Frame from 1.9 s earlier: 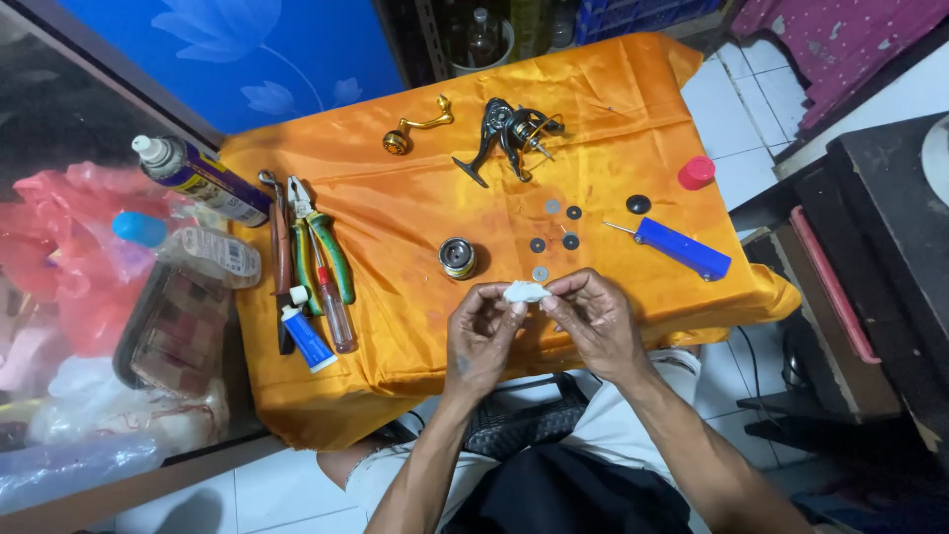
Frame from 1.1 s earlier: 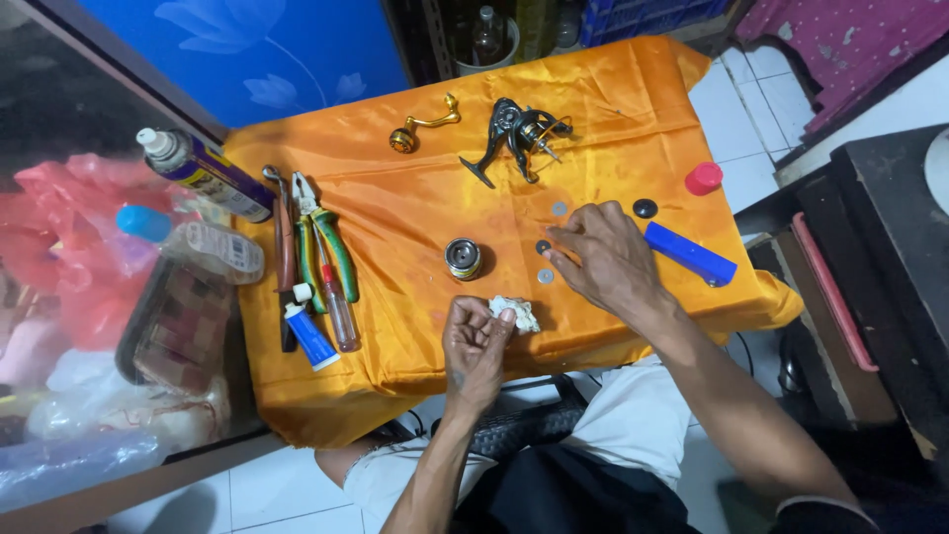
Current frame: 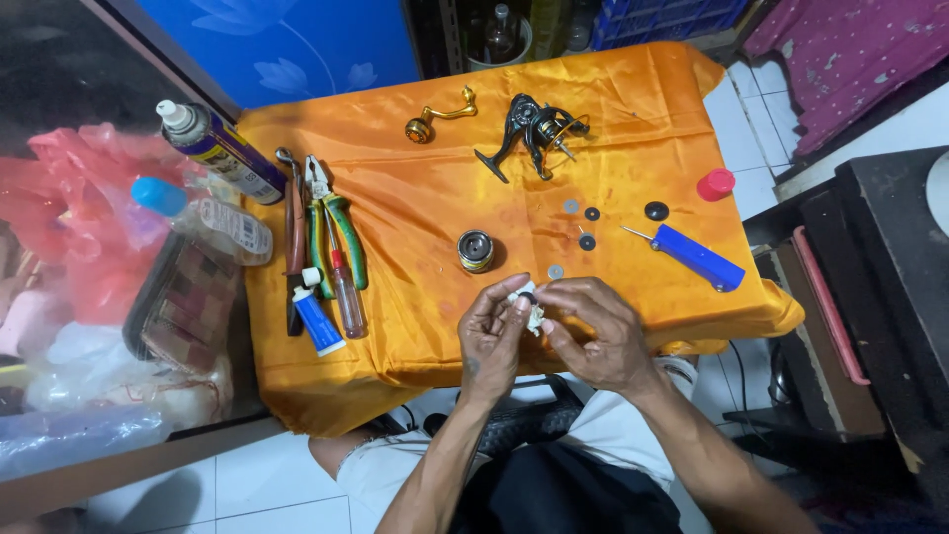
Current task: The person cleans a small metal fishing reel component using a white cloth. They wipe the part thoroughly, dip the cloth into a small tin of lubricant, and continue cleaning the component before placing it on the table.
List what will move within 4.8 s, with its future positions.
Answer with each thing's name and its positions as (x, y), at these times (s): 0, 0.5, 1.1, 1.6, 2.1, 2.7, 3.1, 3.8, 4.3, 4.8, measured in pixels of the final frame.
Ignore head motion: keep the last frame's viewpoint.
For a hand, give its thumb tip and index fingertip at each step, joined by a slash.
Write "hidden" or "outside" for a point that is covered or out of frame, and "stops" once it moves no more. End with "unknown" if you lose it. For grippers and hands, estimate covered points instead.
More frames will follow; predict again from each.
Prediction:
small black washer: (526, 298) (531, 300) (553, 297) (540, 298) (533, 297) hidden hidden (535, 305) stops
left hand: (525, 300)/(521, 274) (533, 307)/(524, 276) (541, 318)/(532, 274) (548, 308)/(535, 270) (540, 307)/(530, 266) (537, 310)/(529, 268) (544, 312)/(535, 274) (545, 313)/(542, 278) (536, 311)/(530, 268) (516, 306)/(518, 265)
right hand: (541, 320)/(530, 294) (544, 308)/(538, 289) (563, 304)/(558, 295) (544, 303)/(542, 287) (542, 306)/(535, 301) (564, 285)/(565, 275) (534, 298)/(545, 272) (543, 307)/(542, 292) (547, 314)/(535, 307) (536, 310)/(531, 289)

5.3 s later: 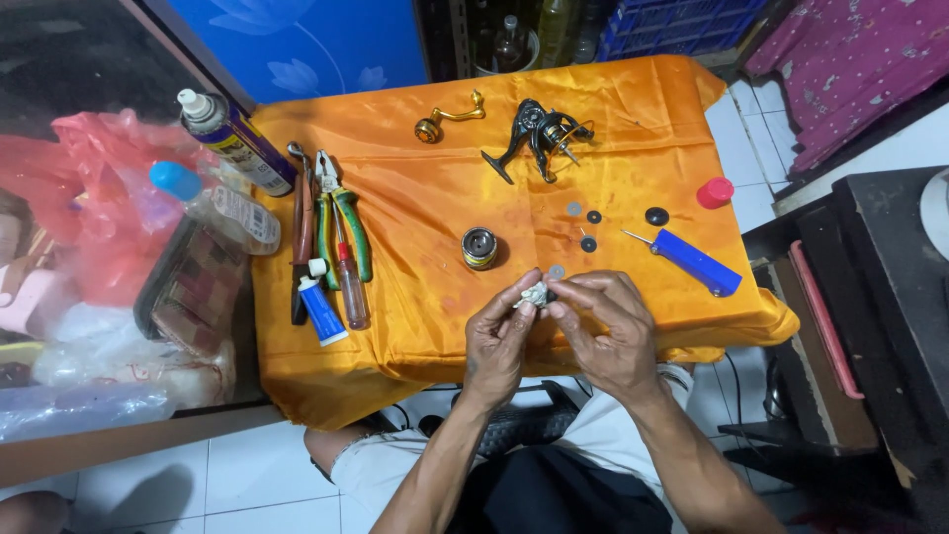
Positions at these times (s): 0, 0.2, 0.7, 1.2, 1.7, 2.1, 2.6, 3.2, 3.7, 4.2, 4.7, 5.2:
crumpled white cloth: (532, 297) (528, 298) (534, 297) (531, 300) (525, 298) (510, 281) (515, 296) (522, 305) (526, 307) (535, 301) (544, 295) (530, 288)
left hand: (530, 303)/(530, 269) (526, 303)/(528, 270) (538, 301)/(532, 269) (530, 308)/(527, 278) (522, 301)/(515, 270) (506, 284)/(504, 257) (511, 295)/(514, 276) (519, 309)/(529, 283) (526, 310)/(534, 289) (538, 312)/(539, 297) (546, 304)/(548, 269) (526, 289)/(539, 267)
right hand: (552, 301)/(547, 280) (546, 303)/(540, 287) (541, 299)/(543, 280) (538, 298)/(542, 278) (553, 288)/(544, 277) (600, 259)/(602, 236) (576, 275)/(574, 257) (561, 319)/(552, 301) (544, 326)/(548, 296) (552, 317)/(545, 307) (568, 306)/(565, 279) (606, 253)/(615, 224)

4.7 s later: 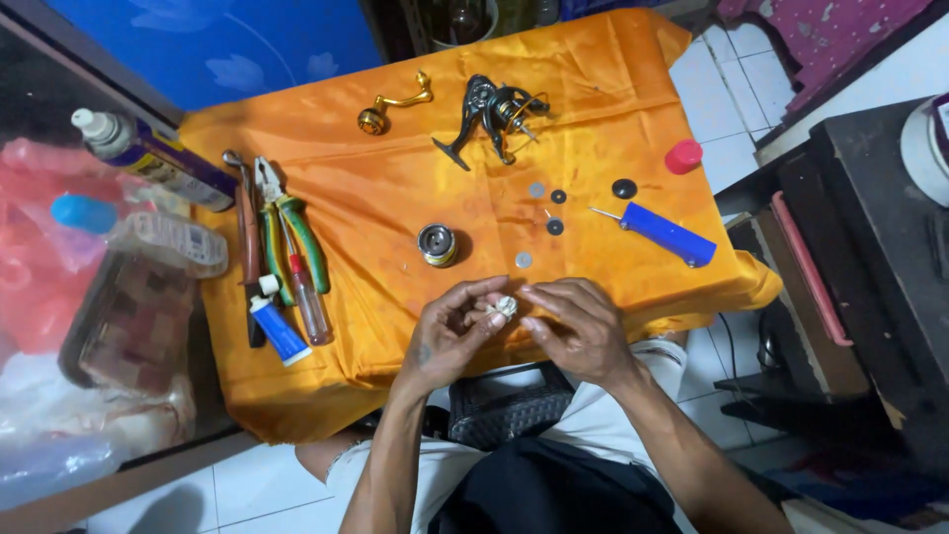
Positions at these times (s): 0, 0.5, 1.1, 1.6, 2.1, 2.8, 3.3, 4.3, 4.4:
crumpled white cloth: (503, 309) (486, 303) (469, 301) (497, 280) (499, 265) (496, 268) (491, 264) (499, 273) (484, 262)
small black washer: (555, 227) (555, 227) (548, 235) (535, 244) hidden hidden (506, 258) (501, 261) (494, 265)
left hand: (506, 318)/(505, 279) (482, 305)/(494, 279) (462, 302)/(476, 281) (488, 283)/(496, 258) (494, 265)/(503, 249) (486, 263)/(496, 249) (484, 261)/(494, 246) (491, 268)/(501, 251) (484, 264)/(495, 248)
right hand: (528, 321)/(522, 292) (564, 254)/(570, 223) (549, 249)/(548, 234) (538, 252)/(537, 231) (508, 272)/(502, 255) (508, 259)/(511, 246) (501, 267)/(497, 241) (508, 269)/(500, 253) (499, 278)/(488, 260)

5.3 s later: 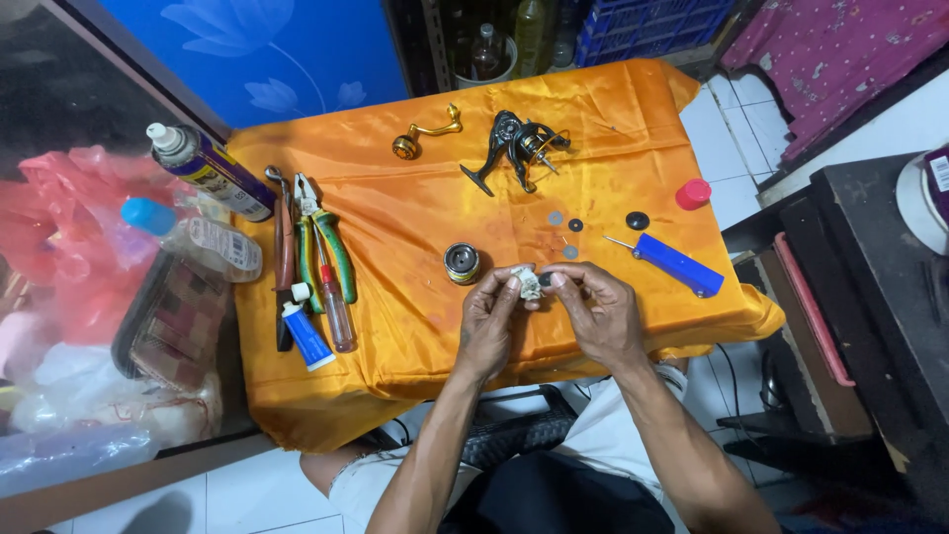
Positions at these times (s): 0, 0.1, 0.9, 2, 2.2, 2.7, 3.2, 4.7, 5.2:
crumpled white cloth: (526, 285) (529, 285) (522, 283) (524, 281) (524, 281) (441, 325) hidden (399, 285) hidden
black and gold reel spool: (463, 263) (463, 263) (463, 263) (463, 263) (463, 263) (463, 263) (463, 263) (431, 251) (500, 279)
small black washer: (546, 277) (545, 277) hidden hidden hidden (553, 281) (514, 268) (520, 272) (532, 267)
left hand: (518, 276)/(532, 265) (520, 277)/(533, 267) (518, 277)/(532, 267) (522, 286)/(526, 268) (513, 281)/(519, 260) (408, 304)/(439, 318) (490, 310)/(436, 229) (461, 267)/(423, 234) (516, 294)/(508, 263)
right hand: (551, 277)/(539, 266) (550, 276)/(537, 264) (538, 293)/(530, 275) (530, 291)/(535, 268) (531, 297)/(535, 271) (563, 291)/(550, 269) (514, 286)/(518, 254) (521, 282)/(515, 262) (533, 278)/(531, 255)

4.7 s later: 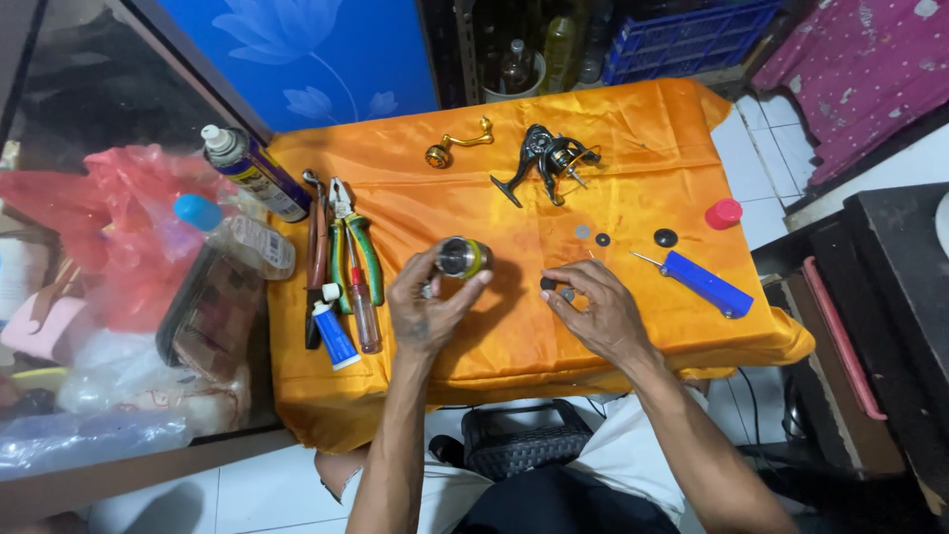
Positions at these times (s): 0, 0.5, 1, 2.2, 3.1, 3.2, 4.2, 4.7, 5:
crumpled white cloth: (429, 289) hidden hidden hidden hidden hidden hidden (475, 304) (530, 331)
black and gold reel spool: (461, 258) (528, 289) (524, 287) (522, 289) (523, 292) (523, 292) (523, 287) stops
small black washer: (547, 283) (561, 279) (525, 287) (524, 289) (525, 294) (525, 293) hidden hidden hidden
small silver washer: (568, 294) (568, 294) (568, 294) (568, 294) hidden hidden (525, 289) (527, 280) (527, 280)
left hand: (490, 275)/(455, 241) (543, 305)/(537, 273) (534, 304)/(524, 274) (541, 306)/(521, 268) (539, 308)/(522, 273) (537, 307)/(520, 272) (539, 307)/(520, 267) (475, 310)/(490, 280) (537, 335)/(536, 303)
right hand: (547, 293)/(542, 273) (561, 289)/(560, 267) (534, 299)/(531, 295) (575, 304)/(571, 290) (569, 314)/(570, 304) (565, 304)/(562, 293) (590, 282)/(590, 263) (611, 282)/(606, 267) (605, 278)/(602, 270)

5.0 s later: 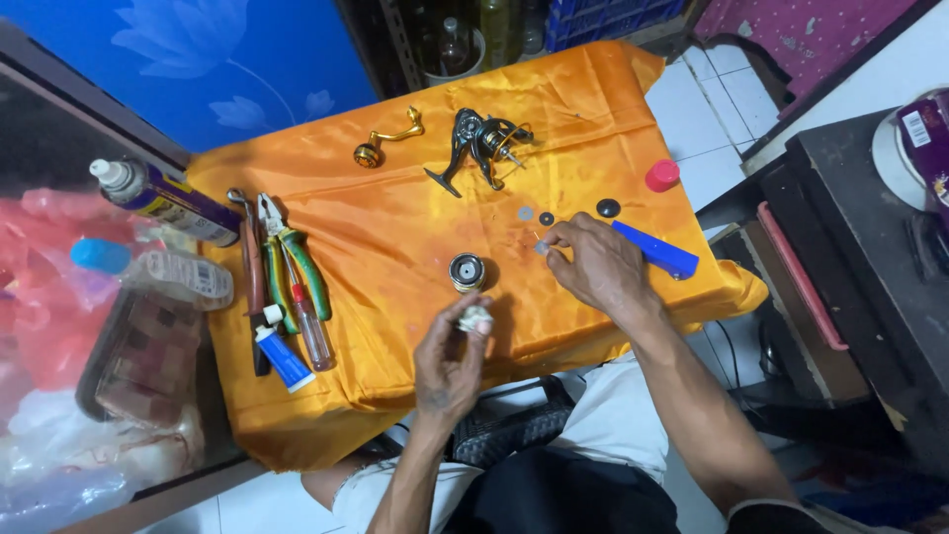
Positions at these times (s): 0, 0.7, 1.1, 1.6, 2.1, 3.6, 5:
crumpled white cloth: (474, 319) (535, 302) (532, 311) (528, 309) (524, 299) (522, 297) (428, 302)
small black washer: (546, 218) (546, 218) (546, 218) (545, 216) (529, 289) (529, 286) (502, 265)
left hand: (483, 322)/(477, 290) (531, 307)/(535, 278) (536, 318)/(536, 294) (532, 315)/(535, 293) (523, 304)/(523, 272) (524, 297)/(522, 268) (420, 302)/(445, 273)
right hand: (550, 252)/(547, 244) (558, 285)/(545, 266) (561, 250)/(553, 231) (550, 228)/(547, 219) (536, 293)/(532, 277) (533, 297)/(527, 273) (509, 270)/(506, 250)

